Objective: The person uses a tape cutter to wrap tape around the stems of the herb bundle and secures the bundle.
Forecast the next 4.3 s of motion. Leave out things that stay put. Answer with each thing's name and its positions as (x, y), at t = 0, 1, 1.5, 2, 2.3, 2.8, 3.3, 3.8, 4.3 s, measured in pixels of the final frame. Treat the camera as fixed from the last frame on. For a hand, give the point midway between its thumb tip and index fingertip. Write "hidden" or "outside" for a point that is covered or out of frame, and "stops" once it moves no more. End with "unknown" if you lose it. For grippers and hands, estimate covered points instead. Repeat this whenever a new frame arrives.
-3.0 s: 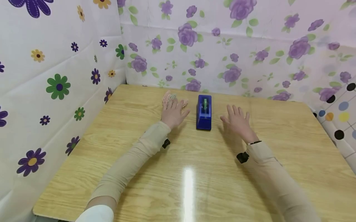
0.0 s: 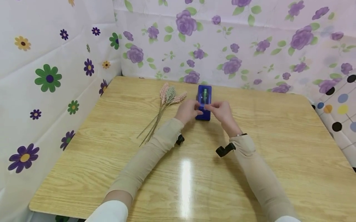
bundle of pink and green herb stems: (165, 106) (165, 106) (165, 106) (165, 104) (166, 104) (159, 113) (173, 122) (170, 125) (168, 126)
left hand: (199, 111) (191, 105) (158, 105) (161, 111) (163, 112) (168, 119) (178, 125) (179, 129) (186, 129)
right hand: (203, 107) (201, 128) (197, 128) (199, 127) (198, 128) (200, 128) (204, 125) (213, 120) (212, 121)

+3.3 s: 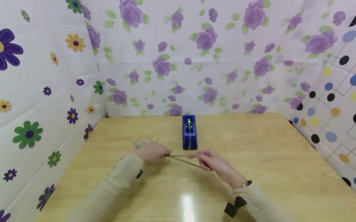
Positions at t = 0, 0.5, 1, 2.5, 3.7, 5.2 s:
bundle of pink and green herb stems: (159, 154) (155, 157) (153, 159) (155, 160) stops
left hand: (165, 156) (166, 160) (173, 159) (183, 157) (183, 159) (185, 156)
right hand: (189, 153) (197, 147) (195, 148) (192, 155) (190, 158) (195, 158)

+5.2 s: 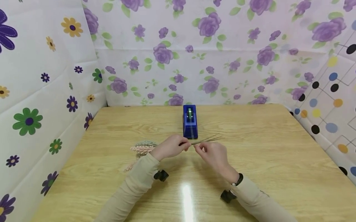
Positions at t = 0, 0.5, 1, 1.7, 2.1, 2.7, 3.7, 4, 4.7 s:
right hand: (195, 148) (196, 142) (191, 146) (201, 136) (201, 145) stops

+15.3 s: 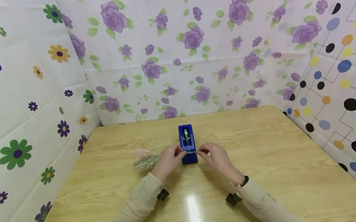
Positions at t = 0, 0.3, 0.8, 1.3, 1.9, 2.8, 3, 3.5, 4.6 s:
bundle of pink and green herb stems: (157, 159) (156, 160) (155, 161) (154, 161) (152, 162) (145, 162) (144, 157) stops
right hand: (196, 152) (196, 151) (195, 155) (194, 155) (195, 157) (190, 155) (189, 154) (190, 154) (191, 153)

